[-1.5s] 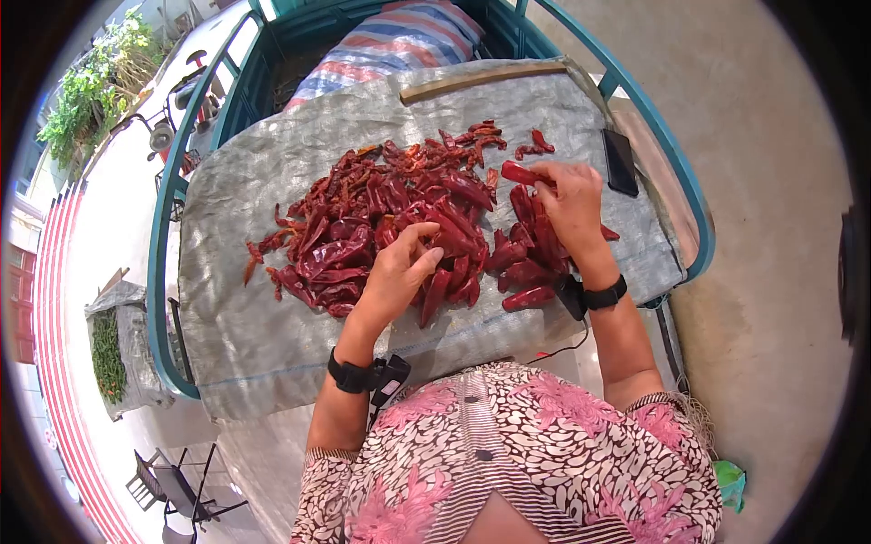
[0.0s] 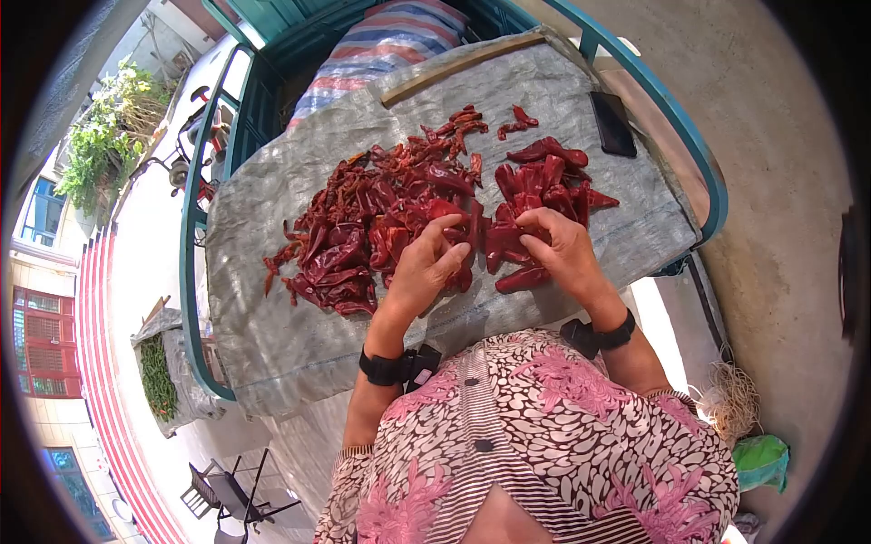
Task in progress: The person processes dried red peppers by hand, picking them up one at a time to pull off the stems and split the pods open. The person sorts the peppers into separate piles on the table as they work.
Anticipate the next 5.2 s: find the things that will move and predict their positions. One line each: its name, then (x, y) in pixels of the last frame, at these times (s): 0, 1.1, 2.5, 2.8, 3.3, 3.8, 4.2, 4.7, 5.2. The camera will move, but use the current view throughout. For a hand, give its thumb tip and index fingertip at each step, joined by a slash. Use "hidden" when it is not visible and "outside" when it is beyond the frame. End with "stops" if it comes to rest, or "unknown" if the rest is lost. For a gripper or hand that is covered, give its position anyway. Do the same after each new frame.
wide tapered red pepper: (523, 279) (523, 279) (508, 253) (505, 253) (500, 253) (493, 254) stops
left hand: (466, 246)/(459, 220) (436, 231)/(434, 223) (420, 234)/(404, 205) (462, 238)/(462, 218) (427, 227)/(409, 199) (464, 238)/(463, 214) (411, 216)/(406, 203) (421, 227)/(411, 203) (464, 238)/(452, 210)
right hand: (524, 240)/(522, 220) (523, 257)/(518, 237) (510, 222)/(500, 210) (485, 234)/(474, 207) (520, 245)/(521, 209) (507, 222)/(505, 198) (490, 231)/(482, 213) (519, 195)/(527, 162) (486, 219)/(482, 193)

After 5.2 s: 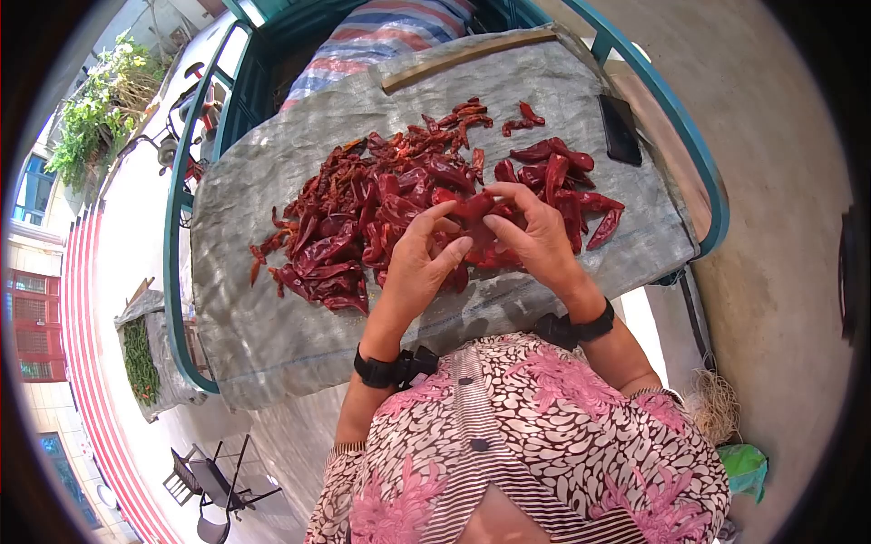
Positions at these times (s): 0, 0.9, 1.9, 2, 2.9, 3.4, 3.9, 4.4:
slim dark red pepper: (604, 227) hidden (606, 231) (610, 231) (562, 171) hidden hidden hidden
small bright red pepper: (511, 223) (511, 223) (511, 223) (511, 223) (511, 223) (480, 232) hidden hidden
left hand: (464, 238)/(453, 207) (408, 216)/(386, 190) (448, 229)/(434, 197) (458, 242)/(458, 216) (462, 239)/(454, 208) (469, 238)/(458, 205) (465, 225)/(455, 197) (459, 212)/(453, 184)
right hand: (488, 219)/(486, 191) (574, 208)/(592, 174) (610, 228)/(626, 206) (608, 227)/(621, 205) (552, 192)/(580, 161) (498, 238)/(501, 217) (516, 199)/(525, 183) (542, 193)/(541, 174)

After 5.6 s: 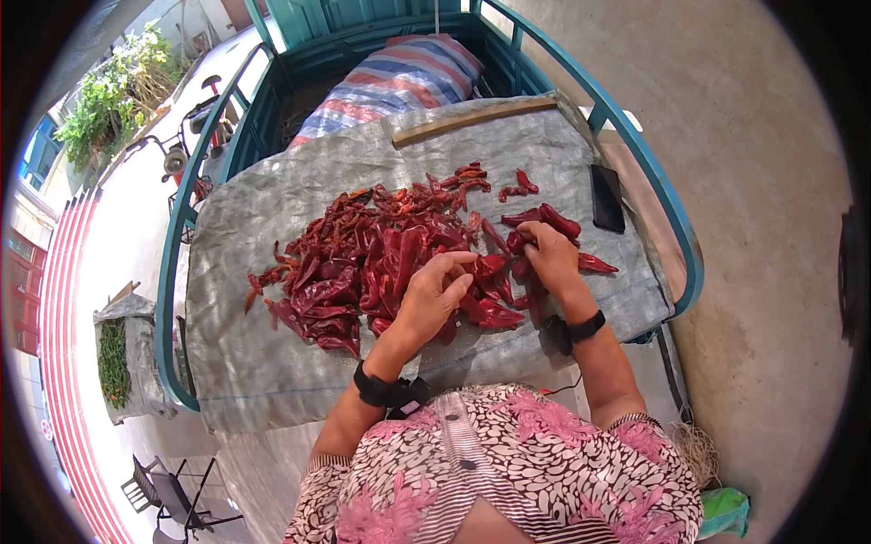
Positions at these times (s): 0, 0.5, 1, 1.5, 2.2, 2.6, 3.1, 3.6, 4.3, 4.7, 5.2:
thick dark red pepper: (561, 222) (561, 222) (561, 222) (561, 222) (553, 222) (549, 223) (502, 254) (500, 258) hidden hidden hidden
short tapered red pepper: hidden (464, 363) (464, 363) (471, 354) (478, 315) (480, 318) hidden hidden hidden hidden hidden
left hand: (472, 281)/(468, 245) (471, 263)/(462, 237) (464, 354)/(464, 334) (455, 371)/(447, 355) (488, 328)/(492, 302) (487, 331)/(492, 309) (486, 279)/(472, 249) (479, 272)/(460, 233) (501, 300)/(503, 276) (478, 280)/(472, 254) (455, 261)/(454, 244)
right hand: (526, 243)/(522, 226) (501, 255)/(497, 227) (532, 223)/(529, 204) (503, 279)/(502, 260) (557, 242)/(565, 211) (551, 241)/(557, 224) (511, 269)/(513, 253) (498, 283)/(499, 256) (510, 279)/(500, 269) (497, 291)/(498, 281) (527, 271)/(533, 251)

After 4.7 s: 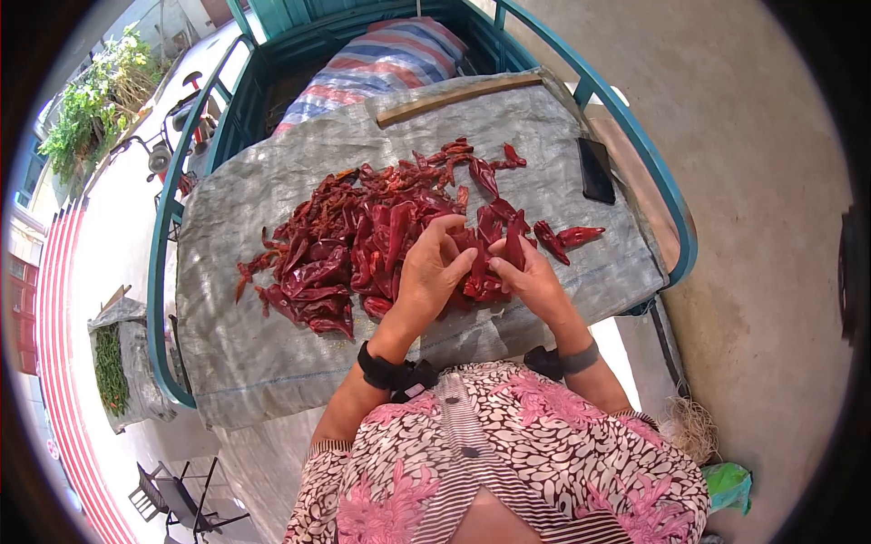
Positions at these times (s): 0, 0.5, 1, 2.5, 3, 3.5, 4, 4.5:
pointed glossy red pepper: (578, 237) (578, 237) (578, 237) (578, 237) (578, 237) (578, 237) (574, 234) (536, 221)
left hand: (471, 254)/(464, 227) (447, 234)/(445, 217) (480, 260)/(477, 239) (487, 264)/(480, 233) (490, 258)/(472, 210) (496, 265)/(491, 245) (470, 257)/(467, 229) (332, 280)/(294, 263)
right hand: (491, 264)/(491, 254) (520, 244)/(525, 224) (504, 242)/(510, 219) (526, 260)/(539, 243) (551, 261)/(558, 249) (517, 292)/(517, 282) (584, 246)/(583, 228) (542, 239)/(547, 221)

